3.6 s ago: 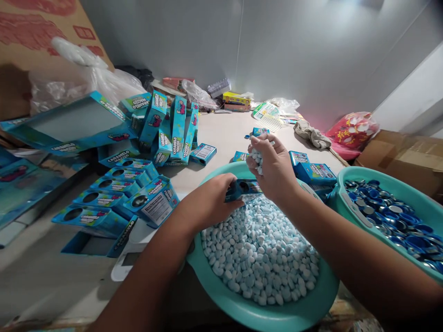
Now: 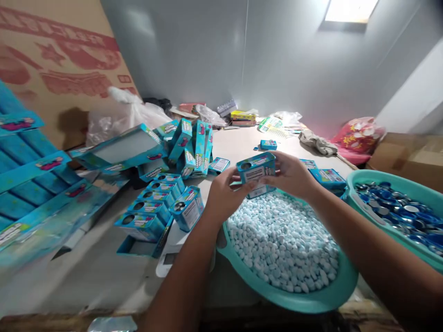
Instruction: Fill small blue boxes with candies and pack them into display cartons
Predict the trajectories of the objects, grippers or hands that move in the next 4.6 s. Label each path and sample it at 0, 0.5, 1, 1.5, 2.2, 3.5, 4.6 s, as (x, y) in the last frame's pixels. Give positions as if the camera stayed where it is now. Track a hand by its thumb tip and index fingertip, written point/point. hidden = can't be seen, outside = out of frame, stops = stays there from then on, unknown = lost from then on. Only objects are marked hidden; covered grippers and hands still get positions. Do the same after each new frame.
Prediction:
small blue candy box: (257, 173) (260, 175) (263, 166) (263, 166) (263, 163) (243, 167) (264, 162)
small blue candy box: (188, 208) (188, 208) (188, 208) (188, 208) (191, 206) (145, 172) (186, 214)
left hand: (256, 183)/(249, 174) (260, 186)/(253, 172) (159, 165)/(159, 153) (191, 179)/(189, 174) (200, 209)/(193, 190) (165, 165)/(116, 149) (250, 149)/(246, 150)
right hand: (257, 181)/(256, 159) (261, 181)/(258, 167) (262, 172)/(263, 159) (262, 170)/(265, 159) (263, 172)/(266, 158) (248, 176)/(249, 157) (269, 166)/(266, 148)

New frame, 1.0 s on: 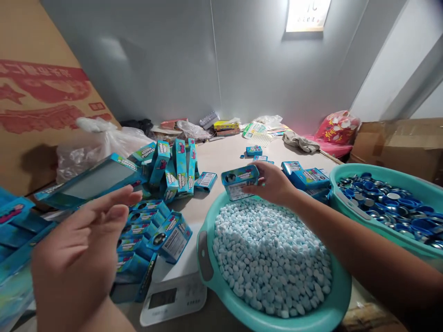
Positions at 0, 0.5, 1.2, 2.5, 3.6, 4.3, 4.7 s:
small blue candy box: (241, 182) (243, 181) (242, 179) (221, 187) (242, 179) (241, 182) (242, 178)
small blue candy box: (172, 238) (172, 238) (176, 234) (116, 208) (167, 247) stops
left hand: (123, 204)/(126, 187) (168, 207)/(168, 200) (185, 236)/(177, 214) (135, 199)/(73, 193) (222, 170)/(222, 168) (240, 188)/(237, 181) (171, 241)/(142, 214)
right hand: (242, 187)/(243, 173) (243, 184)/(245, 172) (243, 187)/(246, 171) (225, 196)/(226, 175) (243, 185)/(241, 164) (239, 201)/(233, 167) (237, 179)/(248, 164)

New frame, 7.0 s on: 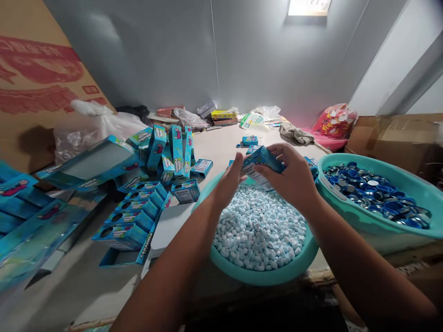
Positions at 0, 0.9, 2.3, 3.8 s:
small blue candy box: (262, 166) (166, 208) (224, 156) (213, 158)
left hand: (245, 152)/(254, 161) (127, 168)/(137, 161) (207, 146)/(216, 145) (205, 154)/(208, 154)
right hand: (255, 164)/(266, 151) (233, 217)/(226, 199) (227, 149)/(231, 139) (224, 156)/(217, 146)

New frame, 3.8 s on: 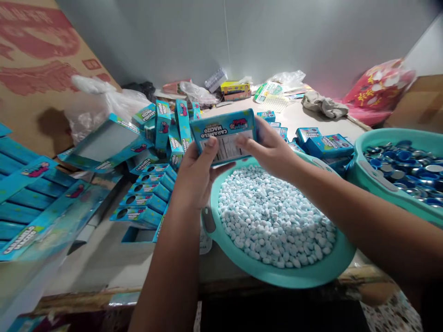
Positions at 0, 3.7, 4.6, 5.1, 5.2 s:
small blue candy box: (224, 136) (182, 204) (182, 204) (194, 188) (195, 179)
left hand: (213, 131)/(218, 131) (141, 232)/(138, 219) (119, 239)/(121, 225) (192, 202)/(200, 181) (197, 196)/(210, 176)

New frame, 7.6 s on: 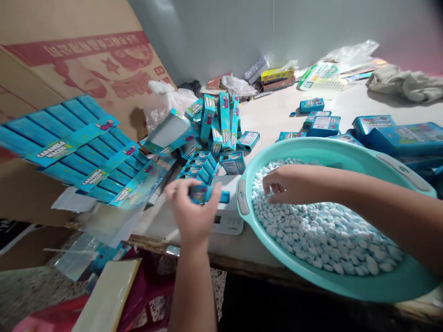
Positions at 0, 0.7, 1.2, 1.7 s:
small blue candy box: (208, 195) (174, 211) (183, 198) (175, 196)
left hand: (217, 185)/(199, 184) (184, 203)/(168, 205) (194, 190)/(165, 178) (237, 162)/(229, 140)
right hand: (271, 200)/(270, 197) (270, 200)/(268, 196) (270, 201)/(268, 197) (267, 190)/(265, 185)

